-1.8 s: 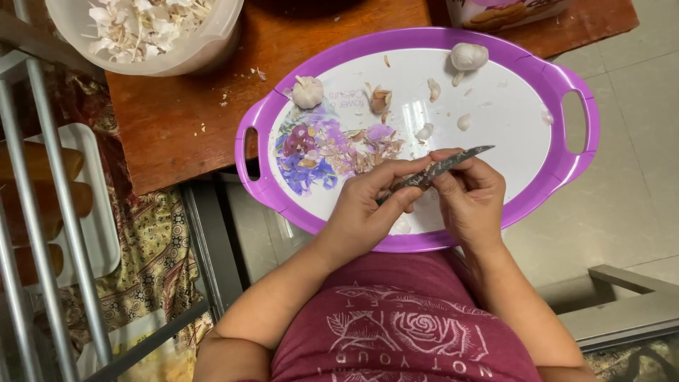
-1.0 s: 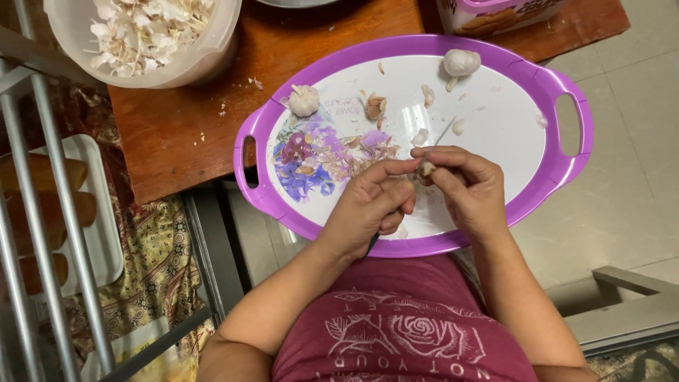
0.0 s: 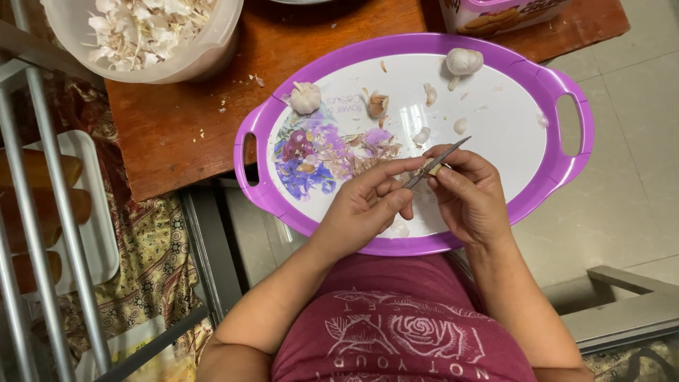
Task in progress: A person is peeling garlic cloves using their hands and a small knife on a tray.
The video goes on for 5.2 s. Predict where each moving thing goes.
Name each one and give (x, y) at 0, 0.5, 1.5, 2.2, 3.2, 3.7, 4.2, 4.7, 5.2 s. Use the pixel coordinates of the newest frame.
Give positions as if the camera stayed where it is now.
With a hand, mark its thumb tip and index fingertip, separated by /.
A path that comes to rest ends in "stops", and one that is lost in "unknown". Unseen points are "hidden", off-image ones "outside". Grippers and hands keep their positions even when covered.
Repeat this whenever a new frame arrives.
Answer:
small knife with dark green handle: (418, 176) (409, 170) (414, 199) (391, 209) (386, 196) (376, 173) (404, 183) (414, 179) (417, 183)
small garlic clove: (434, 169) (426, 164) (425, 172) (427, 176) (462, 97) hidden hidden hidden hidden
left hand: (409, 193)/(421, 160) (398, 187)/(410, 165) (407, 212)/(420, 187) (400, 206)/(415, 182) (386, 206)/(397, 177) (375, 184)/(382, 164) (400, 191)/(402, 159) (408, 191)/(420, 158) (408, 195)/(421, 164)
right hand: (439, 173)/(441, 156) (430, 169)/(429, 154) (434, 165)/(419, 157) (432, 178)/(426, 163) (469, 101)/(469, 81) (458, 108)/(452, 89) (419, 172)/(418, 145) (425, 179)/(430, 151) (439, 166)/(430, 151)

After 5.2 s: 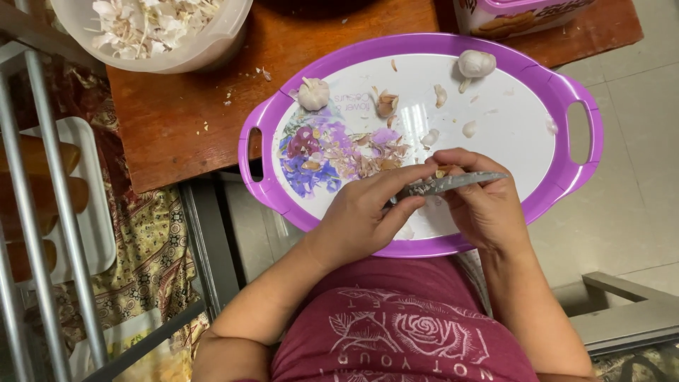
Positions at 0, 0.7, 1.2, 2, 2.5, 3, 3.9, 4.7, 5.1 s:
small knife with dark green handle: (430, 187) (437, 192) (439, 190) (447, 192) (451, 193) (434, 174) (422, 181) (434, 182) (421, 182)
plump garlic clove: (441, 172) (440, 166) (444, 166) (455, 166) (459, 170) (451, 168) (439, 175) (449, 176) (447, 172)
left hand: (420, 199)/(435, 168) (433, 199)/(452, 170) (436, 197)/(448, 173) (440, 203)/(459, 172) (440, 202)/(457, 176) (428, 185)/(444, 164) (422, 194)/(425, 165) (430, 192)/(443, 165) (418, 188)/(431, 168)
right hand: (450, 170)/(441, 154) (449, 170)/(437, 151) (450, 170)/(441, 150) (460, 174)/(453, 151) (465, 173)/(461, 150) (460, 167)/(455, 144) (435, 177)/(451, 156) (438, 177)/(452, 160) (434, 181)/(447, 158)

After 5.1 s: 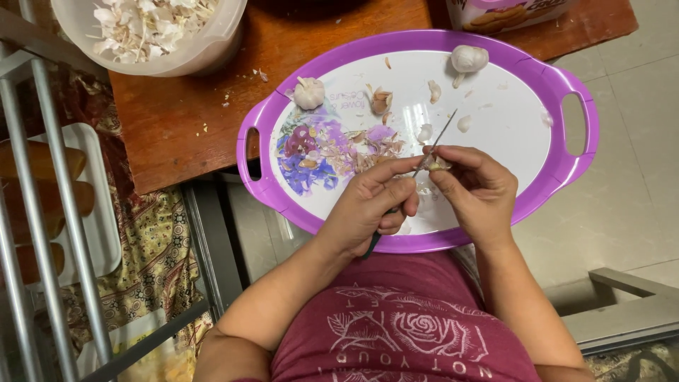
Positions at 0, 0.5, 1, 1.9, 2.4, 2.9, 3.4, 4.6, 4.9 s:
small knife with dark green handle: (414, 175) (385, 170) (395, 175) (414, 177) (417, 180) (389, 172) (407, 189) (377, 164) (402, 181)
plump garlic clove: (437, 164) (438, 166) (436, 160) (439, 166) (435, 168) (422, 171) (424, 175) (431, 163) (426, 169)
left hand: (411, 181)/(424, 162) (383, 176)/(392, 156) (403, 186)/(407, 156) (407, 187)/(420, 162) (416, 187)/(425, 156) (392, 185)/(396, 146) (404, 200)/(417, 166) (378, 173)/(385, 141) (401, 194)/(407, 160)
right hand: (427, 175)/(440, 151) (436, 174)/(450, 159) (442, 167)/(445, 147) (433, 174)/(446, 157) (438, 172)/(447, 153) (419, 183)/(433, 159) (419, 190)/(430, 165) (428, 173)/(437, 150) (422, 177)/(436, 156)

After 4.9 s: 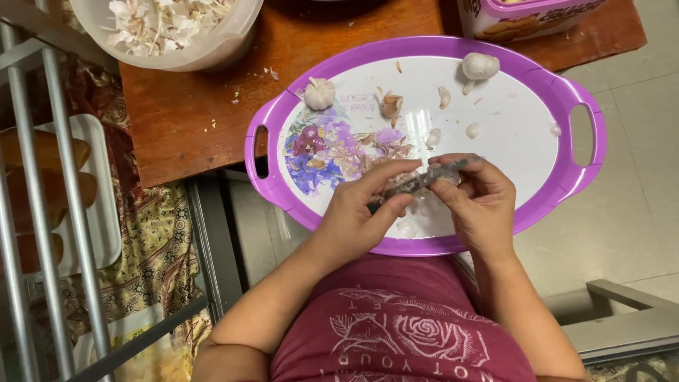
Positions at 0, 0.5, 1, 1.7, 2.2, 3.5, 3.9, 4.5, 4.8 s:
small knife with dark green handle: (414, 184) (419, 188) (416, 185) (411, 180) (406, 191) (386, 156) (360, 159) (353, 148) (401, 143)
plump garlic clove: (436, 173) (437, 179) (438, 173) (433, 165) (442, 152) (460, 129) hidden hidden hidden
brown-skinned partial garlic bulb: (390, 105) (390, 105) (390, 105) (390, 105) (390, 105) (390, 105) (390, 105) (389, 137) (423, 153)
left hand: (412, 196)/(420, 163) (415, 200)/(433, 170) (408, 193)/(423, 172) (409, 187)/(419, 165) (403, 198)/(412, 171) (379, 174)/(392, 138) (358, 168)/(365, 140) (380, 155)/(368, 124) (421, 156)/(409, 145)
right hand: (432, 181)/(446, 161) (428, 189)/(437, 170) (442, 176)/(442, 167) (423, 174)/(436, 154) (444, 159)/(439, 138) (471, 126)/(470, 105) outside (392, 142)/(385, 115) (424, 161)/(426, 137)

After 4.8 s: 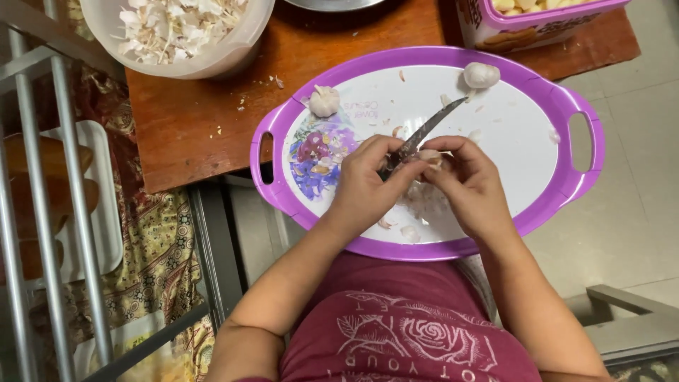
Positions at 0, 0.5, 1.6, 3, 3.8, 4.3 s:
small knife with dark green handle: (405, 151) (422, 162) (442, 187) (426, 183) (414, 154) (426, 145)
brown-skinned partial garlic bulb: (426, 160) (434, 169) (461, 155) (450, 153) (457, 168) (463, 159)
left hand: (425, 164)/(412, 153) (434, 177)/(431, 157) (433, 197)/(448, 155) (415, 185)/(430, 144) (429, 160)/(437, 146) (439, 162)/(433, 142)
right hand: (427, 168)/(429, 145) (439, 174)/(438, 156) (479, 161)/(455, 122) (462, 160)/(455, 123) (470, 168)/(478, 124) (474, 157)/(465, 133)

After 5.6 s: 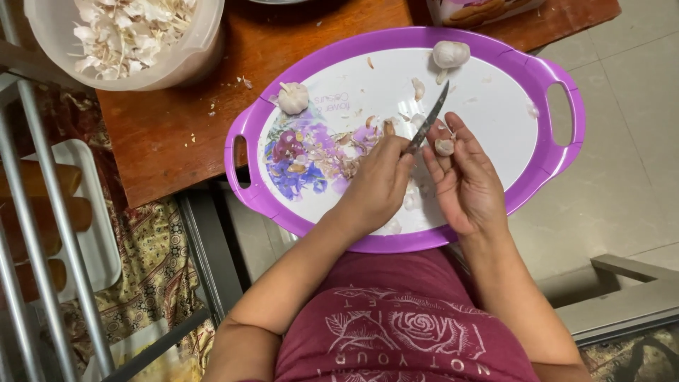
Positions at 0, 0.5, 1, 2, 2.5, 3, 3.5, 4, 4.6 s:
small knife with dark green handle: (414, 144) (412, 169) (411, 194) (396, 176) (384, 192) (377, 209) (373, 208) (375, 216) (358, 191)
brown-skinned partial garlic bulb: (445, 145) (424, 173) (414, 191) (402, 172) (405, 188) (396, 201) (390, 198) (394, 206) (425, 161)
left hand: (406, 153)/(413, 149) (420, 191)/(404, 172) (418, 210)/(391, 196) (403, 190)/(379, 185) (396, 206)/(367, 195) (388, 217)/(363, 195) (384, 213)/(362, 196) (390, 228)/(370, 199) (378, 204)/(362, 189)
right hand: (458, 145)/(451, 118) (436, 172)/(444, 127) (422, 190)/(412, 170) (411, 169)/(406, 152) (408, 187)/(405, 175) (404, 195)/(391, 191) (398, 188)/(386, 184) (390, 210)/(384, 211) (438, 150)/(425, 147)

